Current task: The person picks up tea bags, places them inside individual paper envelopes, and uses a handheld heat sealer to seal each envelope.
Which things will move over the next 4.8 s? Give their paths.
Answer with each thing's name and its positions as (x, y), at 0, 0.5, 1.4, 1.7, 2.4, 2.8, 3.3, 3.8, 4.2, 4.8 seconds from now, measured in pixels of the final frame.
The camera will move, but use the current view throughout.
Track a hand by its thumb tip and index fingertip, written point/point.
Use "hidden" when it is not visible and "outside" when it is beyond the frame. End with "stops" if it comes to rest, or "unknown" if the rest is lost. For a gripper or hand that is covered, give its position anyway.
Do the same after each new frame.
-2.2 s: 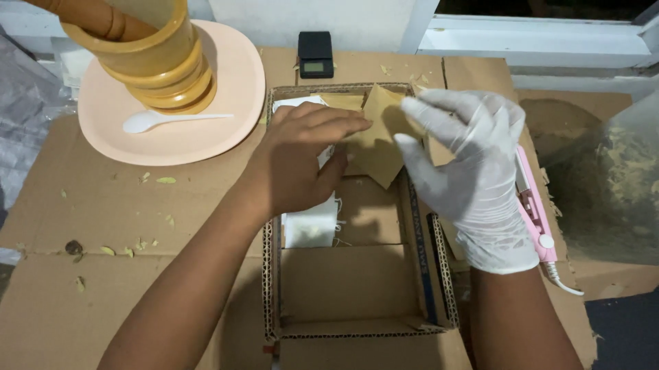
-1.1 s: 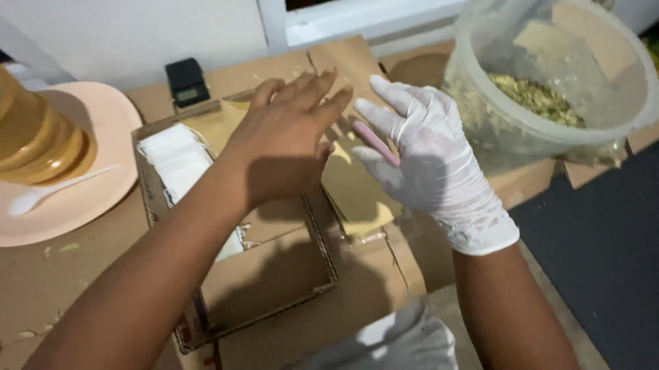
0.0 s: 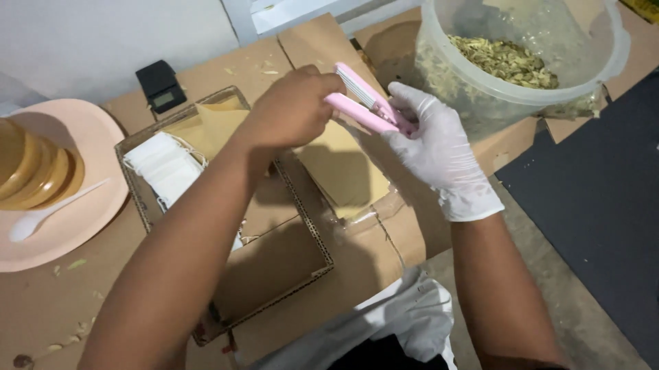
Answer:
pink handheld heat sealer: (372, 107) (269, 89) (221, 120) (217, 125) (202, 123) (190, 127) (204, 128) (188, 143) (191, 137) (192, 138)
brown paper envelope: (221, 126) (221, 126) (214, 157) (205, 158) (169, 158) (175, 156) (179, 157) (179, 176) (178, 173) (171, 168)
left hand: (326, 104)/(342, 102) (204, 140)/(166, 85) (206, 146)/(198, 132) (203, 148)/(184, 144) (169, 143)/(185, 133) (175, 144)/(181, 144) (188, 158)/(183, 131) (189, 161)/(187, 139) (187, 158)/(178, 168) (181, 163)/(177, 134)
right hand: (389, 129)/(394, 86) (275, 120)/(274, 64) (231, 141)/(212, 115) (225, 142)/(213, 118) (204, 144)/(199, 111) (187, 147)/(202, 132) (209, 146)/(200, 119) (187, 163)/(186, 148) (195, 158)/(182, 130) (193, 155)/(182, 131)

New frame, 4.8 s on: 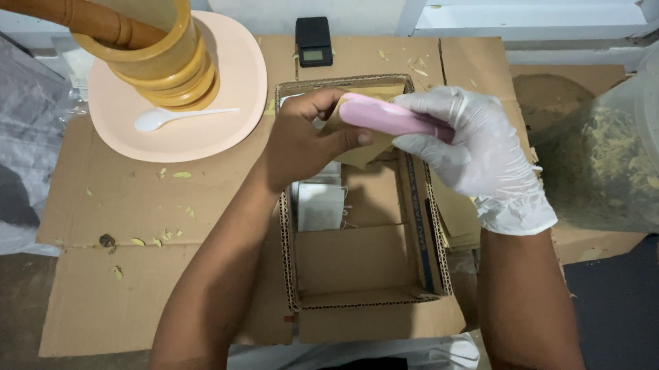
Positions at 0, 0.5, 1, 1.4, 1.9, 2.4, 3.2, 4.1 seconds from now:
pink handheld heat sealer: (395, 118) (385, 116) (379, 112) (381, 112) (378, 113) stops
brown paper envelope: (368, 140) (360, 136) (358, 127) (359, 128) (365, 130) stops
left hand: (370, 137)/(369, 105) (369, 135)/(369, 113) (371, 136)/(359, 136) (373, 140)/(357, 139) (369, 137)/(360, 133) (368, 137)/(360, 135) stops
right hand: (395, 137)/(391, 107) (379, 123)/(362, 124) (384, 119)/(381, 122) (395, 115)/(392, 134) (390, 113)/(391, 142) stops

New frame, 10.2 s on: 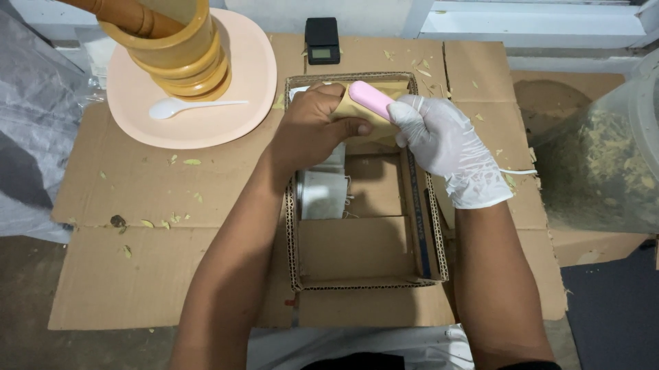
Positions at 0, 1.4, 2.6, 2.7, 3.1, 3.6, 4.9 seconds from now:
pink handheld heat sealer: (379, 103) (399, 100) (517, 118) (541, 128) (608, 140) (571, 151) (500, 142)
brown paper envelope: (368, 118) (375, 127) (374, 107) stops
left hand: (384, 130)/(366, 134) (381, 140)/(370, 118) (436, 126)/(463, 92) (477, 156)/(500, 107) (513, 184)/(536, 138) (532, 214)/(524, 162) (359, 120)/(372, 77)
right hand: (393, 102)/(393, 134) (402, 104)/(407, 136) (471, 151)/(487, 127) (487, 155)/(505, 137) (535, 157)/(547, 173) (510, 169)/(533, 186) (388, 121)/(393, 73)

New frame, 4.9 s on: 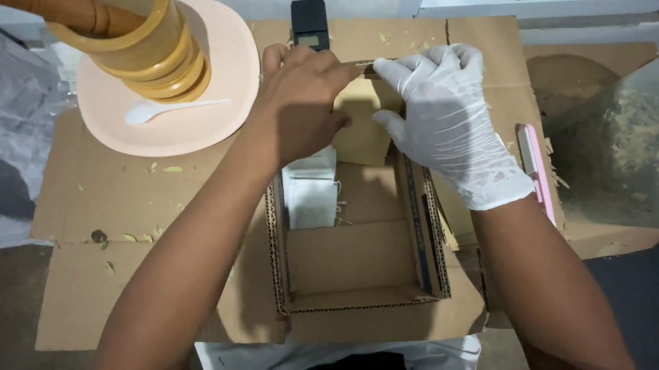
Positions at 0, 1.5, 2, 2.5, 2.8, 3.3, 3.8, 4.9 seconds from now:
brown paper envelope: (362, 121) (362, 99) (361, 92) (364, 83) (341, 99) (334, 101) stops
bunch of white tea bags: (314, 162) (314, 162) (311, 134) (313, 136) (309, 138) (312, 138) (313, 137) (317, 148)
left hand: (346, 120)/(359, 70) (313, 123)/(309, 72) (288, 126)/(300, 122) (272, 131)/(311, 124) (263, 133)/(303, 131) (269, 135)/(309, 119) (276, 132)/(277, 135) (290, 148)/(294, 138)
right hand: (379, 119)/(382, 65) (383, 86)/(361, 78) (391, 72)/(375, 51) (397, 62)/(379, 43) (351, 81)/(344, 64) (355, 86)/(339, 82) (363, 98)/(351, 88) (368, 86)/(349, 84)

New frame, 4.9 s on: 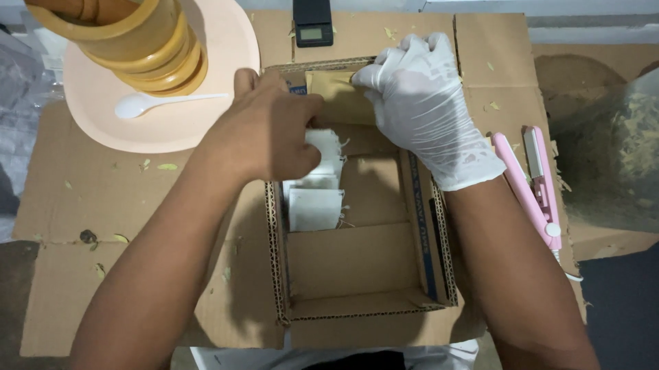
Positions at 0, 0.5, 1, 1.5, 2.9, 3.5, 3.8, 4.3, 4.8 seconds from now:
brown paper envelope: (339, 97) (338, 99) (342, 98) (349, 96) (360, 99) stops
bunch of white tea bags: (323, 151) (320, 135) (321, 131) (322, 125) (313, 127) (319, 124) (318, 128) (322, 138) (323, 141)
left hand: (295, 150)/(299, 140) (276, 132)/(284, 130) (268, 129)/(289, 129) (309, 134)/(303, 92) (298, 163)/(302, 157) (298, 161)/(301, 162) (294, 155)/(301, 159) (280, 136)/(309, 124) (264, 144)/(307, 129)
right hand: (376, 86)/(357, 83) (368, 101)/(360, 79) (368, 93)/(361, 79) (366, 84)/(352, 81) (345, 165)/(335, 157) (342, 162)/(335, 153) (333, 166)/(323, 145) (329, 149)/(314, 108) (339, 157)/(329, 132)

